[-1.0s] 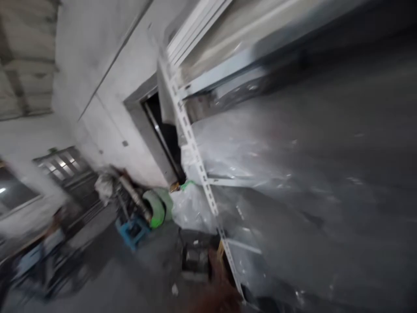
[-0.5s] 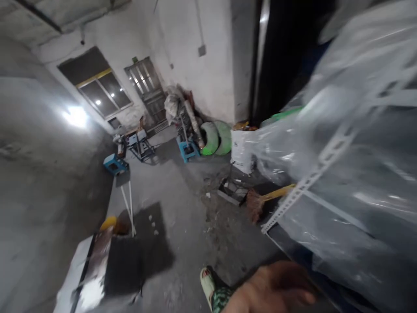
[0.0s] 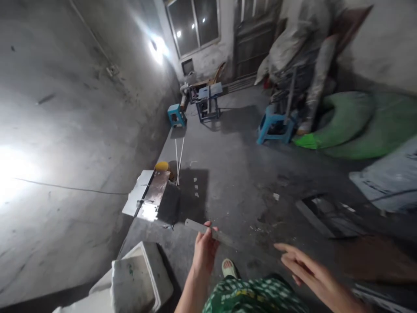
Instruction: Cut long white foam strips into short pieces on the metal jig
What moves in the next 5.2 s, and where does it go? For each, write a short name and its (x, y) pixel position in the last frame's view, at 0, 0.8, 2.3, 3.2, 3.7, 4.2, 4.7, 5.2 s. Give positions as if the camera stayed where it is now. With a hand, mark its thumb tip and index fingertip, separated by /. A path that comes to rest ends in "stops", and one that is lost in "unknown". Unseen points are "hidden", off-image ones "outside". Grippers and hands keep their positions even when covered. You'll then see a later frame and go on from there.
long flat grey strip: (209, 232) (174, 176) (155, 184) stops
left hand: (212, 228)/(210, 224) (174, 182)/(175, 181) (157, 188)/(153, 190) (158, 186)/(153, 189) (148, 191)/(148, 192) (157, 190)/(154, 189) stops
right hand: (284, 260)/(279, 253) (172, 175)/(174, 179) (158, 174)/(160, 174) stops

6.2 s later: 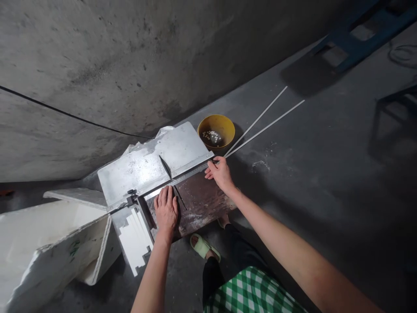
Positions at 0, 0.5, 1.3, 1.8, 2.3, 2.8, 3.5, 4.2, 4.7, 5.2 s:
right hand: (209, 162)/(213, 160) (210, 161)/(215, 170) (210, 161)/(208, 162) stops

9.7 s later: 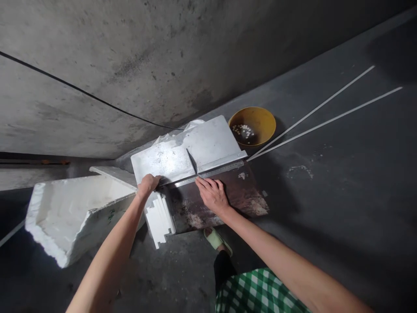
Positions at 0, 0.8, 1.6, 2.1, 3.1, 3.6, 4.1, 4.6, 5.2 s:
right hand: (201, 190)/(195, 180) (201, 191)/(194, 180) (201, 191)/(195, 181) (209, 187)/(203, 178) (237, 171)/(239, 164) stops

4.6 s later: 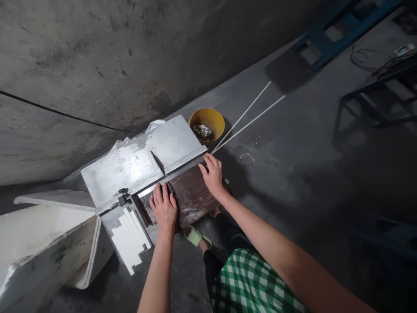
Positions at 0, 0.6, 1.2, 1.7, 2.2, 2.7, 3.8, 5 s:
left hand: (171, 194)/(164, 183) (171, 194)/(164, 183) (170, 194)/(164, 183) (170, 195)/(165, 184) (170, 194)/(164, 183) (170, 194)/(164, 183) (154, 203)/(144, 198) (169, 195)/(164, 183)
right hand: (201, 165)/(201, 156) (201, 165)/(201, 156) (204, 155)/(205, 156) (205, 156)/(205, 156) (204, 156)/(206, 156) (202, 155)/(204, 156) (171, 189)/(163, 182) (171, 189)/(163, 182)

